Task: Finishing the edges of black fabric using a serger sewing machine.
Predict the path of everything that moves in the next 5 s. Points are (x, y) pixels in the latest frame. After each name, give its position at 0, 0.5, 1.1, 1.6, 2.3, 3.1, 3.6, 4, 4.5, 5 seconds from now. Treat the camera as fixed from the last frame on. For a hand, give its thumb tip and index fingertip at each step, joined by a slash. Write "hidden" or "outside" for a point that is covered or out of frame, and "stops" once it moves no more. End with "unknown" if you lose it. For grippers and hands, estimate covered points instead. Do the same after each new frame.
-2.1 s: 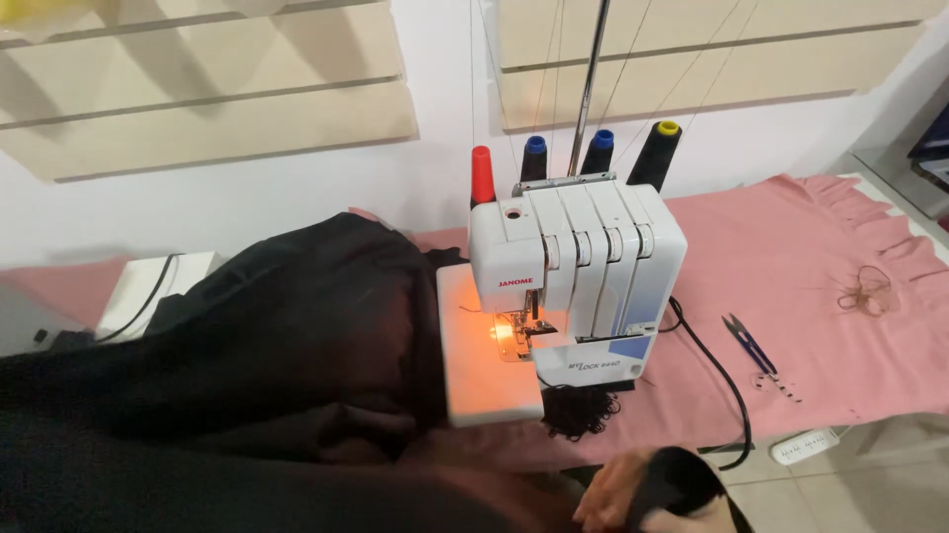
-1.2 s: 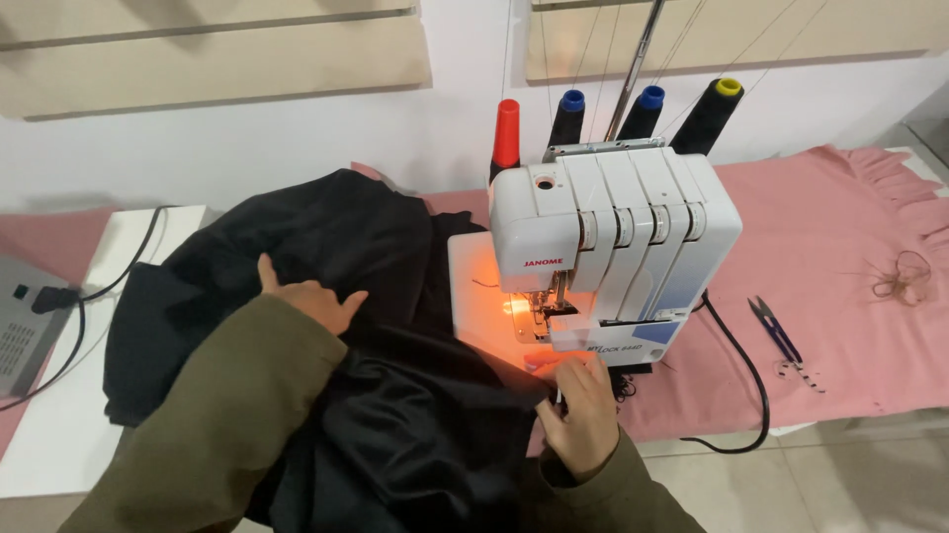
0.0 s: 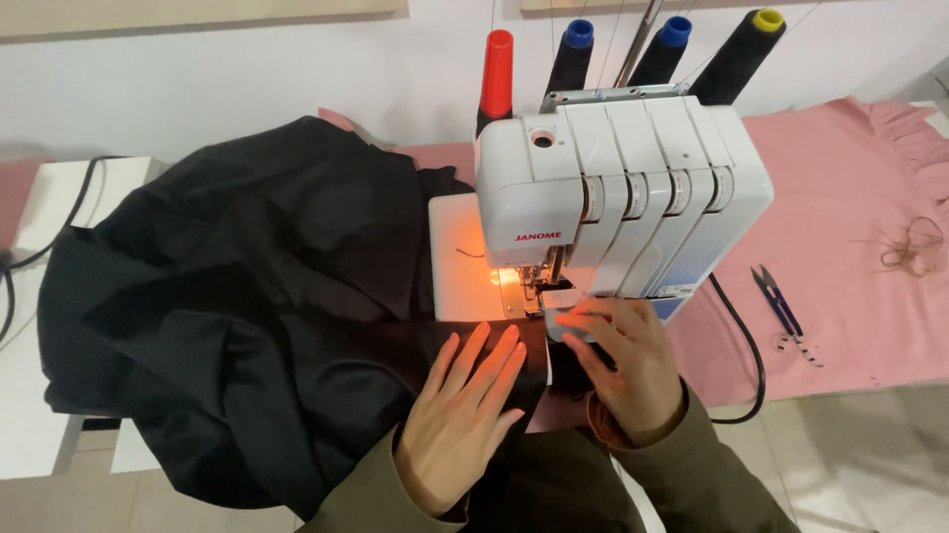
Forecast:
black satin fabric: (274, 318) (290, 293) (296, 281) (304, 283) (302, 291) (306, 293) (303, 294) (300, 295) (301, 298) (304, 303)
left hand: (520, 418)/(519, 345) (528, 411)/(516, 335) (528, 401)/(515, 326) (530, 395)/(521, 328) (521, 391)/(517, 321) (524, 387)/(516, 318) (523, 377)/(516, 310) (517, 367)/(511, 305) (515, 362)/(510, 296) (514, 357)/(509, 286)
right hand: (569, 341)/(565, 318) (547, 305)/(558, 284) (574, 315)/(579, 285) (574, 356)/(572, 334) (523, 447)/(515, 439) (534, 460)/(524, 468) (534, 461)/(534, 477) (533, 460)/(539, 479) (534, 464)/(556, 487) (536, 469)/(558, 493)

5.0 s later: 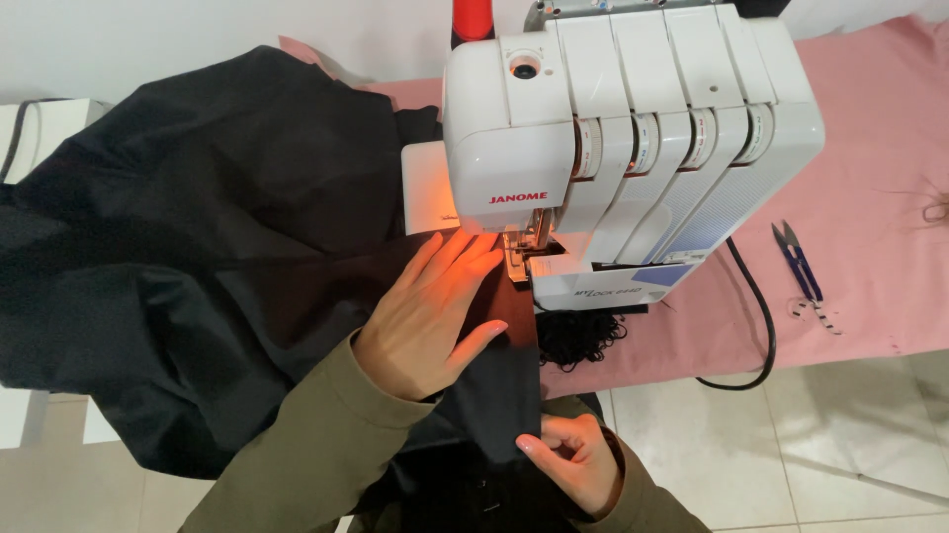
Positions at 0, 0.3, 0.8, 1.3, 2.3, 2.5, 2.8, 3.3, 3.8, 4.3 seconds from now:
black satin fabric: (255, 269) (256, 270) (258, 268) (257, 266) (256, 262) (257, 261) (258, 259) (257, 256) (256, 254) (252, 249)
left hand: (498, 331)/(493, 249) (501, 323)/(497, 241) (500, 307)/(500, 232) (498, 291)/(495, 214) (494, 258)/(486, 184) (495, 250)/(489, 182) (493, 238)/(486, 177) (492, 218)/(487, 168) (481, 209)/(481, 151) (478, 196)/(479, 135)
right hand: (526, 441)/(549, 464) (527, 443)/(549, 465) (530, 441)/(538, 461) (528, 442)/(531, 458) (530, 441)/(535, 457) (529, 442)/(535, 458) (529, 442)/(536, 459) (528, 442)/(526, 454) (528, 442)/(545, 460) (529, 441)/(531, 452)

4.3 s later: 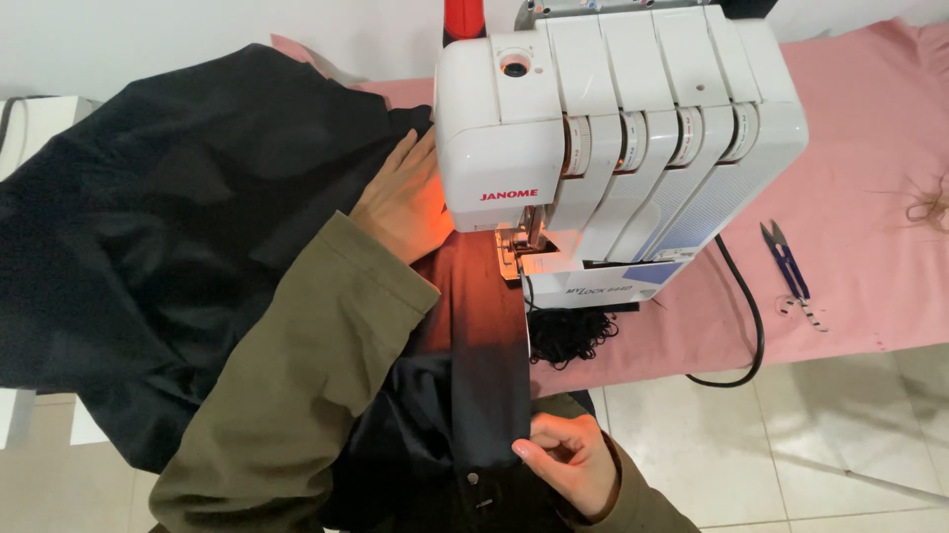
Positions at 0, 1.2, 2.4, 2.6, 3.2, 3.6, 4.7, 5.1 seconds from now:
black satin fabric: (245, 255) (245, 247) (245, 241) (247, 238) (242, 236) (238, 232) (250, 225) (253, 224)
left hand: (471, 203)/(472, 142) (460, 159)/(463, 147) (462, 142)/(455, 135) (461, 137)/(450, 131) (454, 128)/(446, 125) (453, 119)/(442, 118) (458, 100)/(446, 99) (451, 92)/(443, 88)
right hand: (522, 446)/(524, 457) (525, 440)/(530, 449) (527, 423)/(544, 433) (528, 420)/(540, 429) (530, 417)/(537, 421) (531, 415)/(530, 412) (534, 403)/(535, 403) (534, 395)/(535, 393)

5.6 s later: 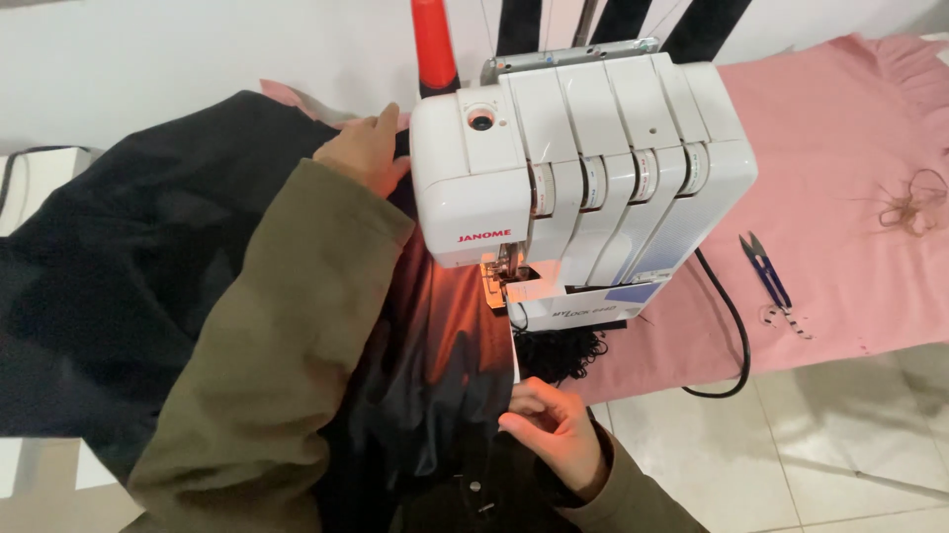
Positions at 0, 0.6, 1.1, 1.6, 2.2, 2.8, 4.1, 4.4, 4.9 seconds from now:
black satin fabric: (220, 271) (242, 385) (254, 390) (249, 355) (259, 339) (260, 330) stops
left hand: (406, 154)/(390, 127) (203, 353)/(190, 334) (132, 289)/(171, 274) (454, 440)/(478, 369) (452, 428)/(477, 359) (447, 410)/(472, 341) (444, 374)/(463, 309) (445, 364)/(463, 302) (443, 351)/(458, 294)
right hand: (506, 425)/(500, 409) outside/(476, 532) (484, 528)/(486, 532) (519, 522)/(495, 491) (509, 526)/outside (507, 512)/(521, 526) (508, 484)/(523, 498) (506, 478)/(513, 490) (507, 467)/(509, 476)

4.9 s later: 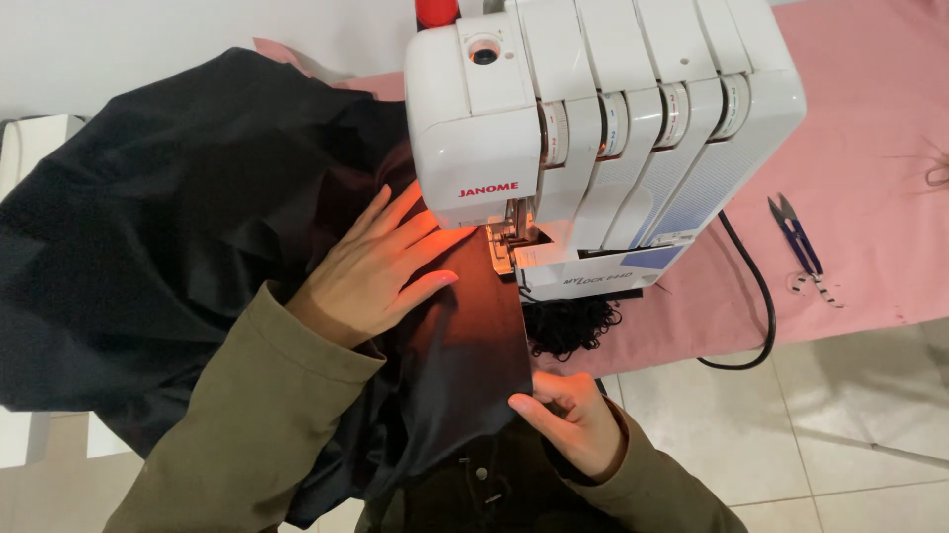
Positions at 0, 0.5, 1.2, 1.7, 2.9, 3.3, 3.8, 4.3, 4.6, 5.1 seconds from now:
black satin fabric: (262, 256) (258, 255) (254, 252) (256, 274) (254, 295) (147, 342) (244, 284) (245, 290) (261, 281) (258, 283)
left hand: (451, 281)/(467, 221) (450, 270)/(457, 215) (451, 254)/(454, 207) (282, 343)/(222, 252) (256, 454)/(227, 422) outside (383, 443)/(382, 368) (510, 316)/(496, 300) (491, 298)/(493, 301) (487, 319)/(491, 275)
right hand: (518, 404)/(519, 413) (517, 390)/(512, 395) (517, 378)/(520, 398) (424, 422)/(415, 404) (411, 451)/(393, 439) outside/(445, 526) (489, 431)/(478, 391) (514, 421)/(531, 450) (520, 424)/(528, 453) (501, 438)/(538, 460)

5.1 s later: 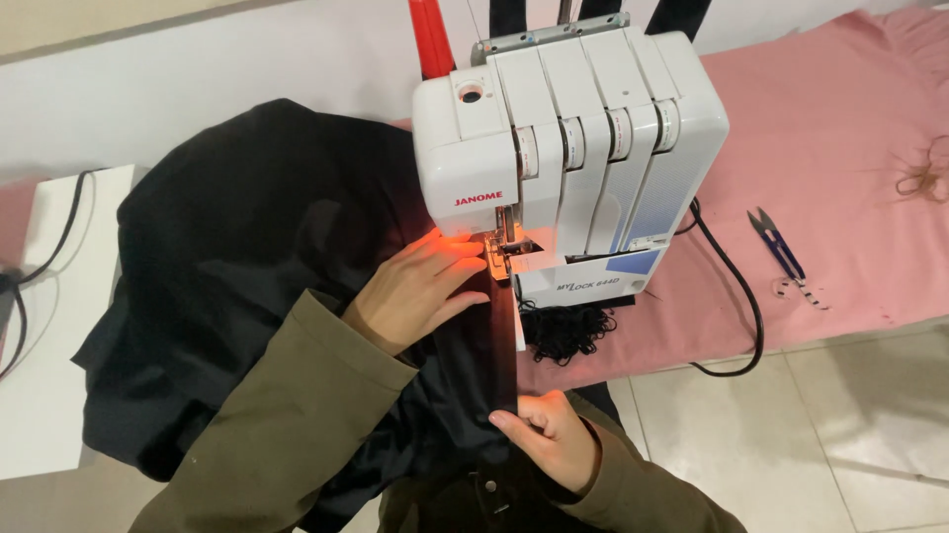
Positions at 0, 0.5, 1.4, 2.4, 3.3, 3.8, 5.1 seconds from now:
black satin fabric: (289, 274) (287, 269) (296, 260) (299, 257) (298, 255) (298, 252) (295, 245)
left hand: (480, 302)/(482, 263) (463, 308)/(478, 269) (462, 297)/(471, 256) (458, 271)/(467, 230) (455, 250)/(460, 216) (450, 240)/(456, 209) (444, 213)/(454, 185)
right hand: (498, 418)/(533, 439) (502, 421)/(537, 440) (510, 421)/(540, 436) (516, 419)/(544, 434) (518, 418)/(542, 430) (521, 413)/(530, 423) (519, 386)/(532, 398)

